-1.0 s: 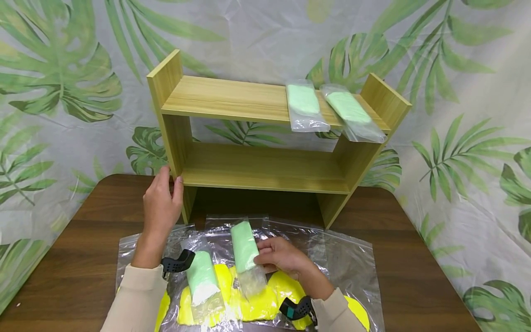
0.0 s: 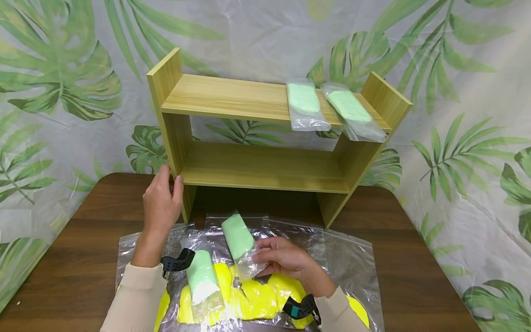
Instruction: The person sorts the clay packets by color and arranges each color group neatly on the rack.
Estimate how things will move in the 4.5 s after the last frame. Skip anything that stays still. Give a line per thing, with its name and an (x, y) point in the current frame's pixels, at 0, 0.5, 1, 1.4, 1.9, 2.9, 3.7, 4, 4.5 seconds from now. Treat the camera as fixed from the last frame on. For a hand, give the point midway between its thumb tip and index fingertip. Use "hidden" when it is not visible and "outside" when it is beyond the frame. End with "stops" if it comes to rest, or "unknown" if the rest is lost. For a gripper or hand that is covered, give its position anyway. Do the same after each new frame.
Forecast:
light green clay packet: (241, 244) (241, 241) (238, 242) (237, 255) (237, 259) (248, 237) (249, 185) (263, 160) (270, 151)
right hand: (255, 254) (255, 246) (254, 244) (251, 248) (247, 260) (258, 239) (260, 192) (271, 172) (279, 164)

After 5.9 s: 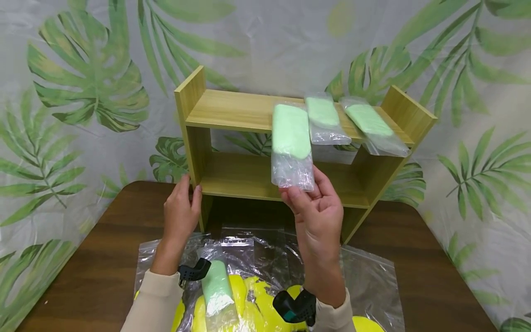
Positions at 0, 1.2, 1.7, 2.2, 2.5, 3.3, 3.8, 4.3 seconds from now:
light green clay packet: (292, 144) (288, 114) stops
right hand: (301, 175) (290, 149) (283, 162) (263, 199) (254, 215) (238, 240) (228, 256) (222, 262)

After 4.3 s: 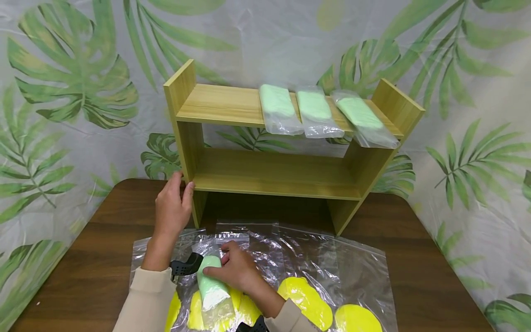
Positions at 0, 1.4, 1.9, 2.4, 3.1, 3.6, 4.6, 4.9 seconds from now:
light green clay packet: (213, 285) (236, 265) (234, 264) (234, 255) (235, 249) (231, 250) (235, 235) (235, 224)
right hand: (217, 257) (236, 244) (238, 246) (238, 235) (233, 239) (231, 245) (242, 231) (244, 226)

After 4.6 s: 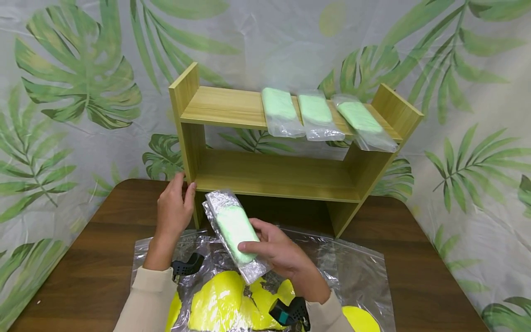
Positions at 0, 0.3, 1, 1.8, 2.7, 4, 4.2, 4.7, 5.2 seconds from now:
light green clay packet: (236, 235) (237, 224) (243, 215) (250, 163) (248, 138) (242, 116) (242, 113) (242, 107) (242, 107)
right hand: (243, 232) (245, 226) (246, 225) (249, 184) (250, 167) (242, 143) (238, 143) stops

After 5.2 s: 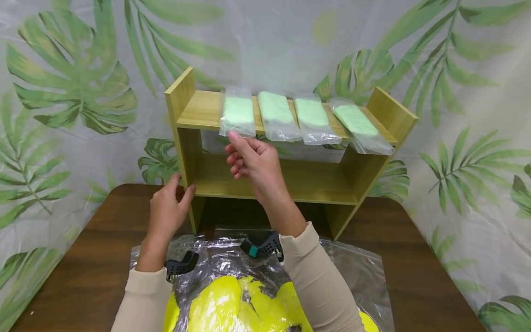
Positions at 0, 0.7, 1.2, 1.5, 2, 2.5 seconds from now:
right hand: (233, 145) (257, 189) (291, 225) (309, 243) (328, 259) (352, 276)

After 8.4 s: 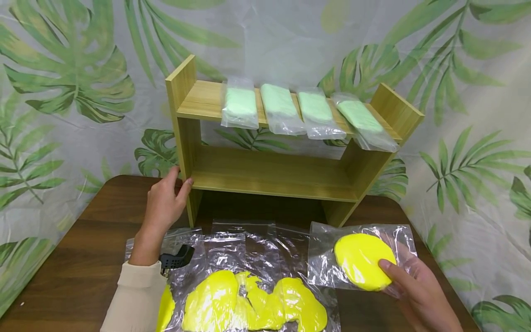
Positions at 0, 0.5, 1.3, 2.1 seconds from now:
round yellow clay packet: (363, 259) (341, 227) (326, 185) (322, 209)
right hand: (383, 249) (364, 216) (349, 169) (337, 210)

